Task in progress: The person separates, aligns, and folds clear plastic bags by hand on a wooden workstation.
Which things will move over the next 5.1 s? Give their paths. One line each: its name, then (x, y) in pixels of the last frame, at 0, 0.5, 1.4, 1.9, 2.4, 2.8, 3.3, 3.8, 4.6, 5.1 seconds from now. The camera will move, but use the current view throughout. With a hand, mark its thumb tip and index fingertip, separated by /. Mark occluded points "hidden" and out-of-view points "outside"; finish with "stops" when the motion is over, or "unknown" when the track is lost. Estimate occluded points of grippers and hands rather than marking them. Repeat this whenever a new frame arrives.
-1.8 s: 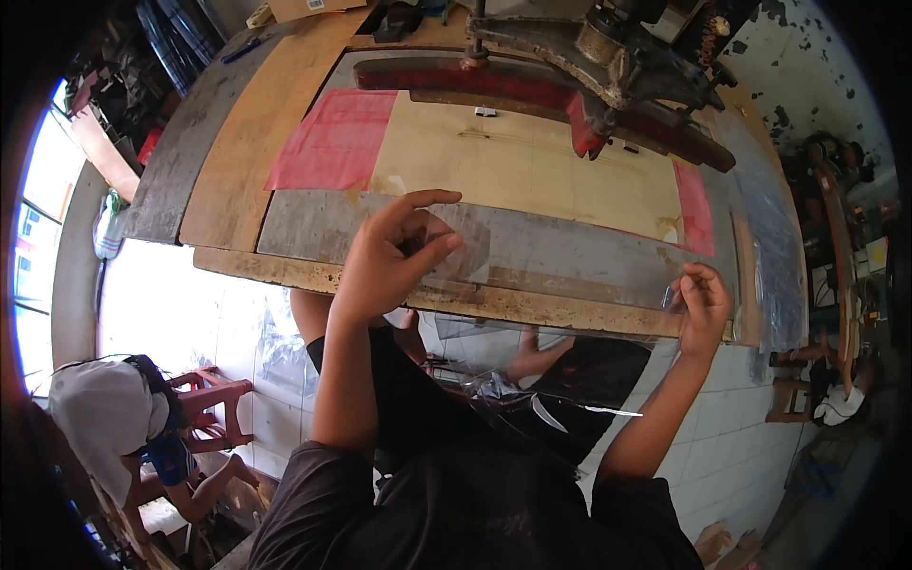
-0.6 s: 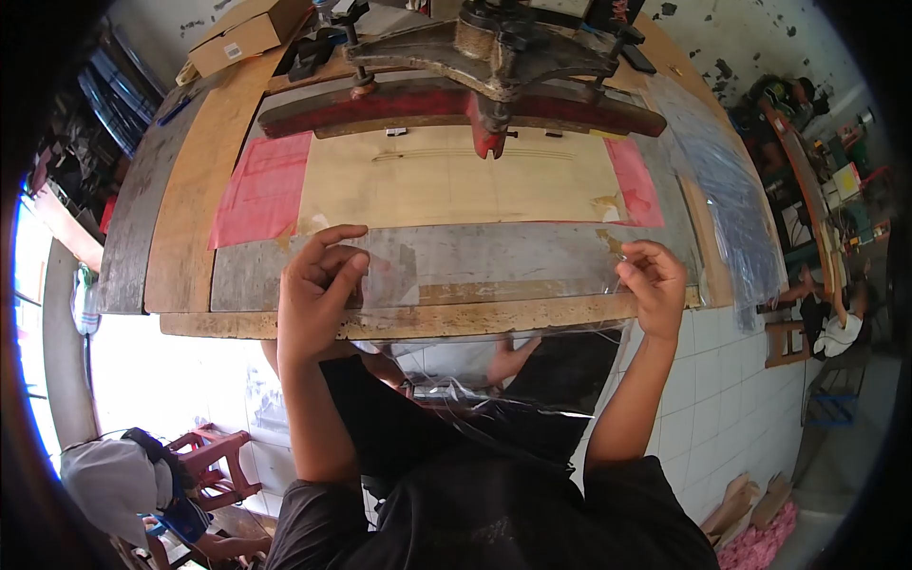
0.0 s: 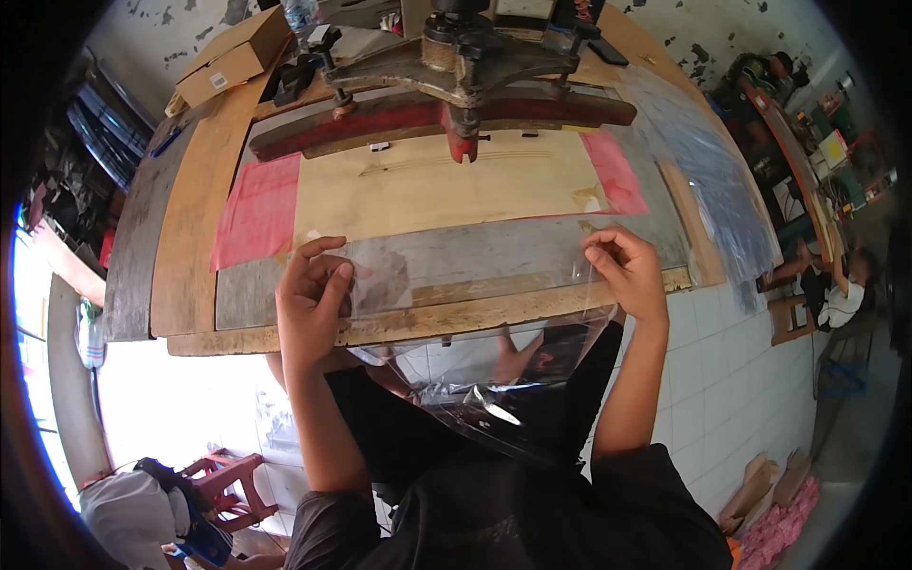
left hand: (345, 265)/(342, 243) (359, 274)/(355, 264) (358, 280)/(354, 248) (359, 281)/(355, 252) (359, 278)/(354, 249) (360, 281)/(355, 253) (361, 282)/(356, 253) (358, 281)/(353, 247) stops
right hand: (585, 252)/(585, 242) (599, 249)/(601, 231) stops

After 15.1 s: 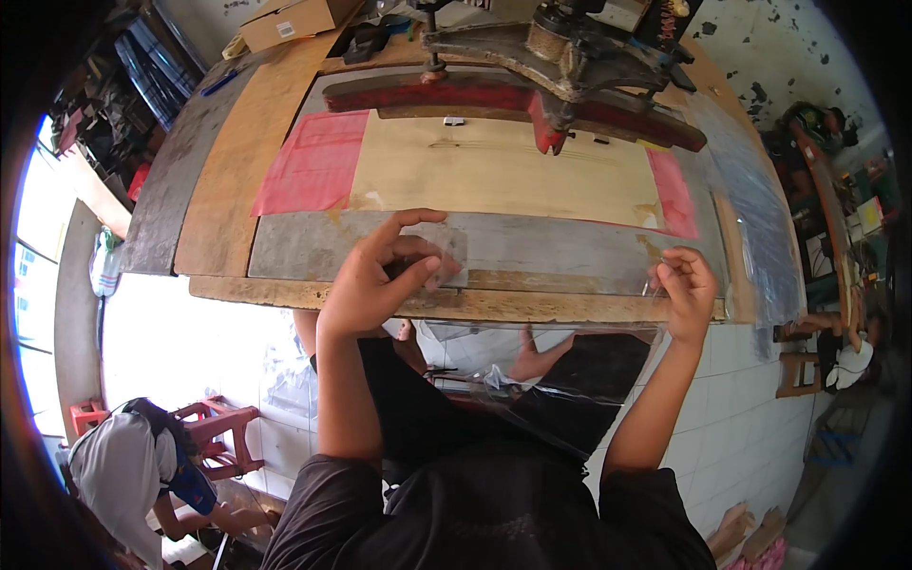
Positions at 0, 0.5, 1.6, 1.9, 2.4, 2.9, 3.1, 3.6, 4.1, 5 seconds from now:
clear plastic bag: (534, 329) (531, 335) (529, 340) (520, 344) (494, 348) (493, 356) (494, 359) (523, 339) (523, 322) (528, 332)
left hand: (436, 263)/(439, 227) (441, 273)/(442, 230) (438, 268)/(434, 225) (437, 267)/(433, 224) (437, 269)/(435, 225) (434, 264)/(430, 219) (432, 267)/(428, 220) (418, 255)/(409, 204) (422, 271)/(415, 232) outside
right hand: (662, 267)/(666, 252) (660, 267)/(664, 252) (628, 311)/(619, 278) (599, 326)/(588, 283) (518, 321)/(516, 299) (622, 371)/(622, 357) (620, 366)/(624, 352) (649, 253)/(658, 267) (625, 268)/(640, 277) (625, 272)/(642, 279)

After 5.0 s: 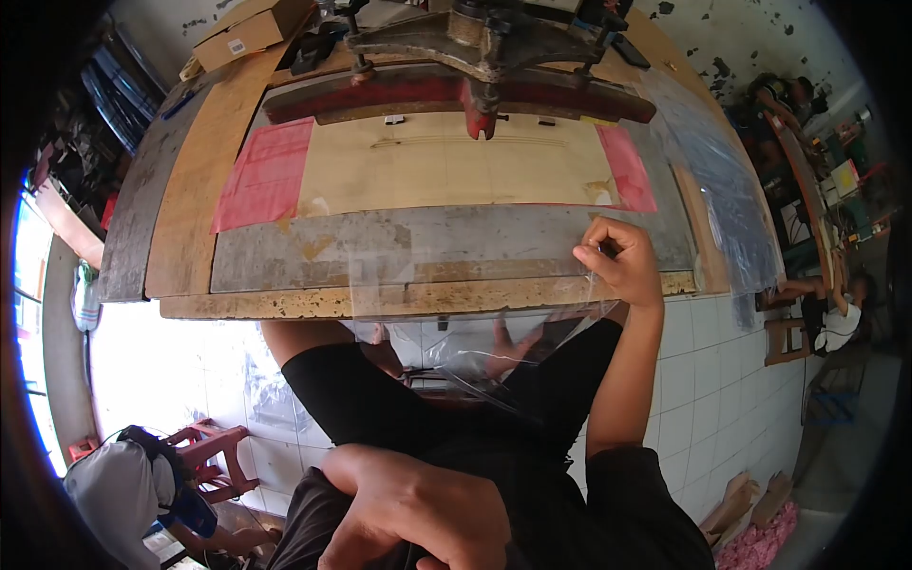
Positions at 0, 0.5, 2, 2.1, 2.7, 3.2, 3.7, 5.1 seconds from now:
left hand: outside outside (373, 269)/(374, 256) (369, 266)/(369, 243) (362, 266)/(365, 232) (356, 266)/(366, 236) (361, 266)/(367, 238) (362, 268)/(366, 244)
right hand: (576, 251)/(596, 257) (576, 251)/(593, 257) (599, 245)/(617, 255) (599, 244)/(616, 255) unknown

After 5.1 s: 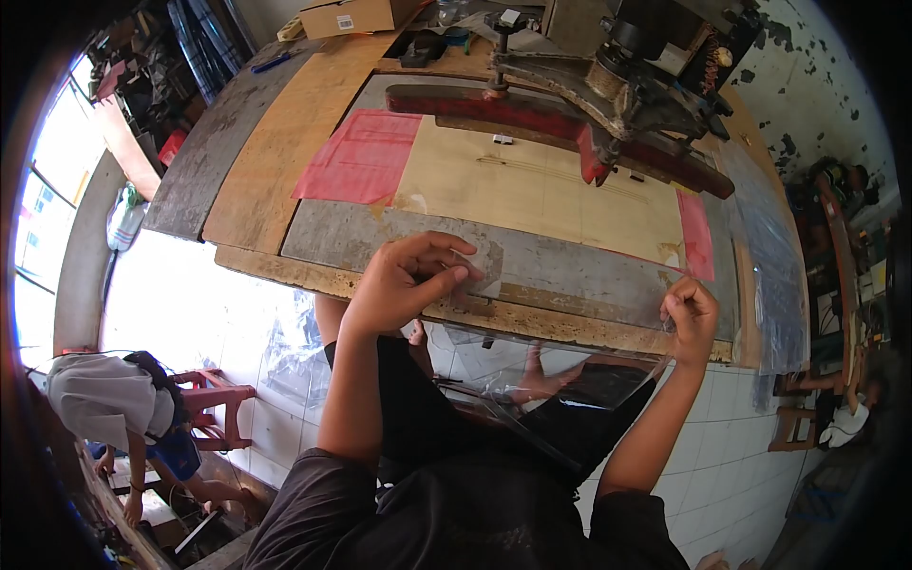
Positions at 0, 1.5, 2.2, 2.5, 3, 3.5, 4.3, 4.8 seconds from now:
clear plastic bag: (549, 351) (559, 354) (557, 359) (559, 362) (563, 365) (556, 350) (558, 334) (556, 331)
left hand: (460, 275)/(468, 252) (454, 266)/(460, 246) (449, 259)/(455, 240) (448, 259)/(454, 238) (446, 257)/(453, 235) stops
right hand: (669, 297)/(676, 311) (679, 318)/(685, 320) (671, 322)/(689, 321) (680, 318)/(706, 303) (695, 323)/(706, 291) (683, 298)/(695, 271) (669, 299)/(681, 285) (668, 299)/(680, 287)

